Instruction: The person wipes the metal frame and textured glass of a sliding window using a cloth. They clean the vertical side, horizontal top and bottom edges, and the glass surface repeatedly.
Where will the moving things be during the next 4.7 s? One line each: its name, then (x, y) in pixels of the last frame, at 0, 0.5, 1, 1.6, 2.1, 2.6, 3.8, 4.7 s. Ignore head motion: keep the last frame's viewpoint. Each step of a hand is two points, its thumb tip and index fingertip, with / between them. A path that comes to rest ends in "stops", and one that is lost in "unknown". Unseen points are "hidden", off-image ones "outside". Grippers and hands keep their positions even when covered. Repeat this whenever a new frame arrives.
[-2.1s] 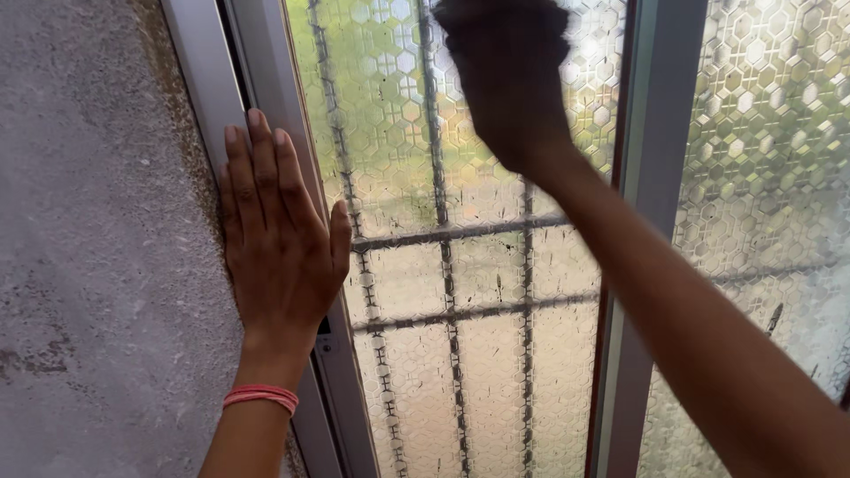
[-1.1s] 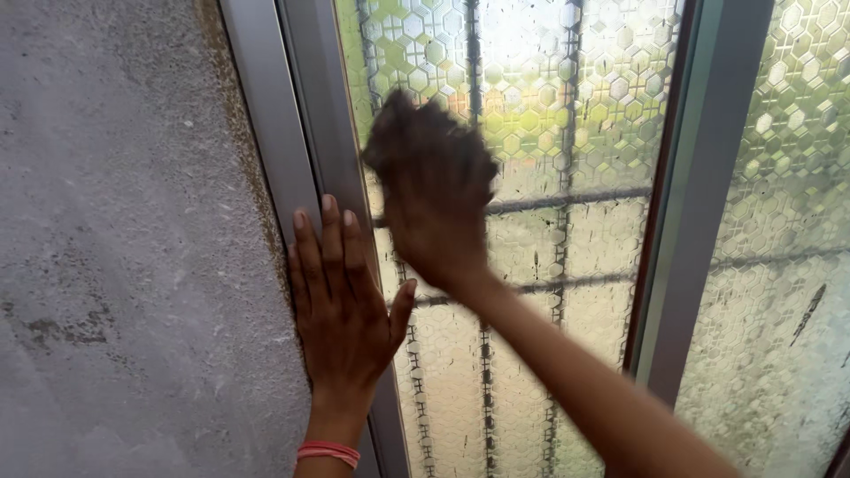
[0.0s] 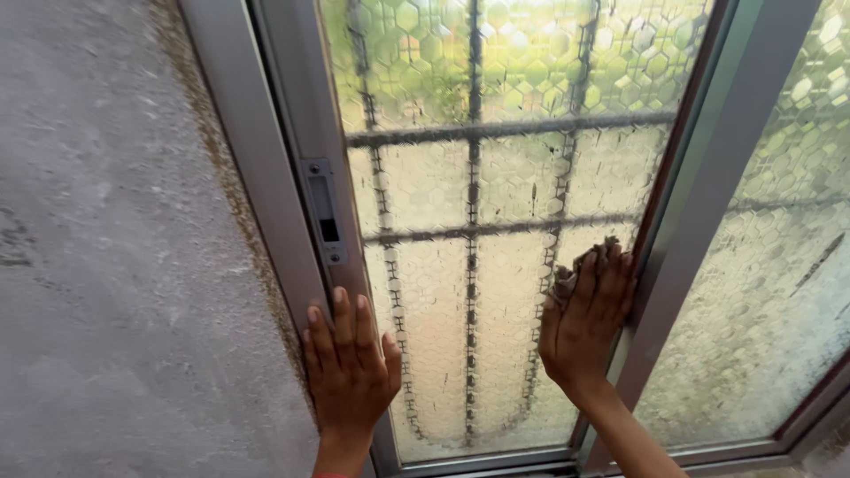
dirty grey-brown cloth: (587, 268) (412, 270) (485, 239) (578, 260) (420, 354) (511, 282) (448, 419) (553, 411)
left hand: (382, 337)/(360, 299) (391, 347)/(360, 306) (384, 338)/(361, 301) (397, 350)/(359, 305) (404, 352)/(361, 306) (381, 349)/(360, 316) (399, 400)/(387, 371) (394, 398)/(380, 373)
right hand: (551, 291)/(593, 251) (376, 302)/(369, 256) (460, 268)/(449, 236) (547, 280)/(578, 243) (384, 385)/(376, 348) (481, 307)/(474, 277) (421, 450)/(409, 426) (537, 421)/(573, 395)

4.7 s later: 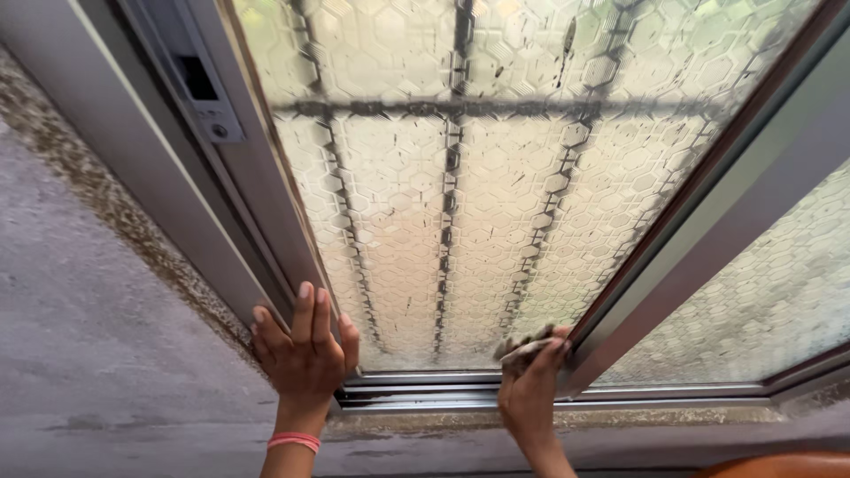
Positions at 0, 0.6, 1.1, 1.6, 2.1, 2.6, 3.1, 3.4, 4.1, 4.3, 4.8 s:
dirty grey-brown cloth: (529, 348) (450, 382) (431, 313) (328, 286) (297, 380) (203, 340) (295, 428) (273, 399) (315, 328) (327, 306) (370, 379)
left hand: (341, 318)/(321, 291) (335, 315)/(322, 287) (311, 348)/(312, 321) (252, 430)/(274, 405) (235, 448)/(254, 436) (217, 468)/(234, 465) outside/(251, 465) (238, 475)/(259, 446) (263, 438)/(279, 419) (262, 430)/(280, 414) (311, 419)/(325, 418)
right hand: (508, 354)/(556, 335) (455, 393)/(442, 382) (443, 316)/(435, 315) (341, 300)/(335, 274) (319, 391)/(296, 369) (209, 345)/(206, 317) (305, 440)/(304, 413) (290, 405)/(284, 364) (319, 335)/(320, 332) (310, 320)/(302, 308) (367, 382)/(361, 369)

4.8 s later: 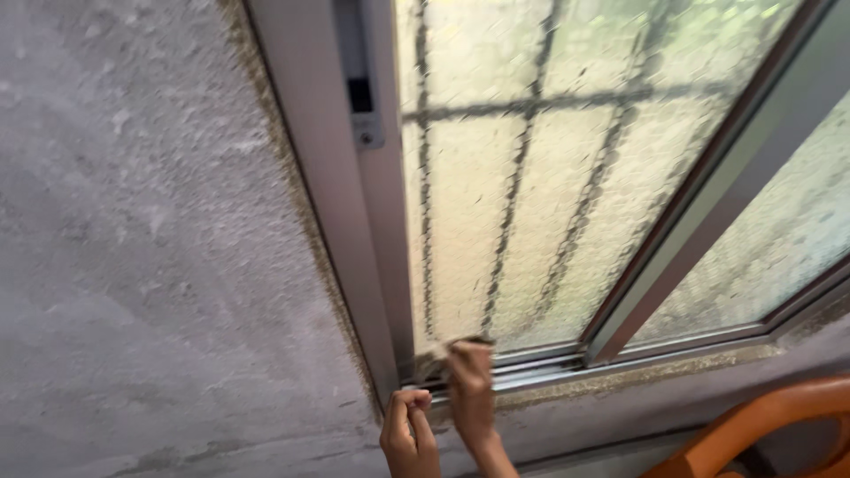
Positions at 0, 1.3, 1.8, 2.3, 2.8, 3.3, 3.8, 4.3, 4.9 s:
dirty grey-brown cloth: (452, 358) (473, 372) (595, 312) (437, 321) (472, 239) (607, 273) (490, 159) (506, 72) outside
left hand: (409, 400)/(423, 397) (404, 425)/(417, 418) (434, 415)/(446, 409) (417, 409)/(431, 403) (433, 371)/(441, 344) (410, 275)/(426, 234) (436, 253)/(410, 204) (433, 252)/(416, 200) (417, 247)/(426, 191)
right hand: (448, 363)/(442, 351) (476, 383)/(469, 373) (596, 318)/(598, 300) (440, 335)/(437, 331) (460, 258)/(455, 234) (570, 281)/(616, 255) (457, 212)/(484, 137) (481, 136)/(492, 49) (679, 11)/outside

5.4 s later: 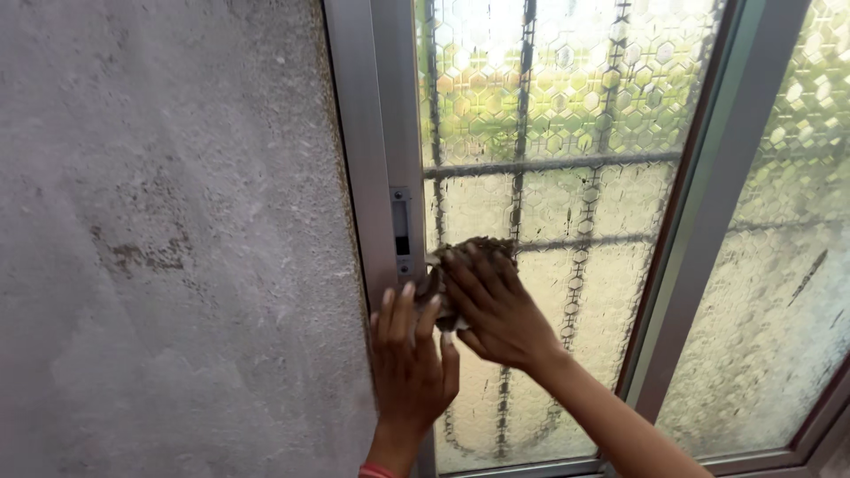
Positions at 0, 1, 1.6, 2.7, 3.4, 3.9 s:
dirty grey-brown cloth: (467, 275) outside (505, 37) outside outside outside
left hand: (447, 336)/(434, 298) (441, 33)/outside (460, 27)/outside outside outside outside
right hand: (448, 315)/(439, 260) (622, 31)/outside (483, 112)/(473, 27) outside outside outside

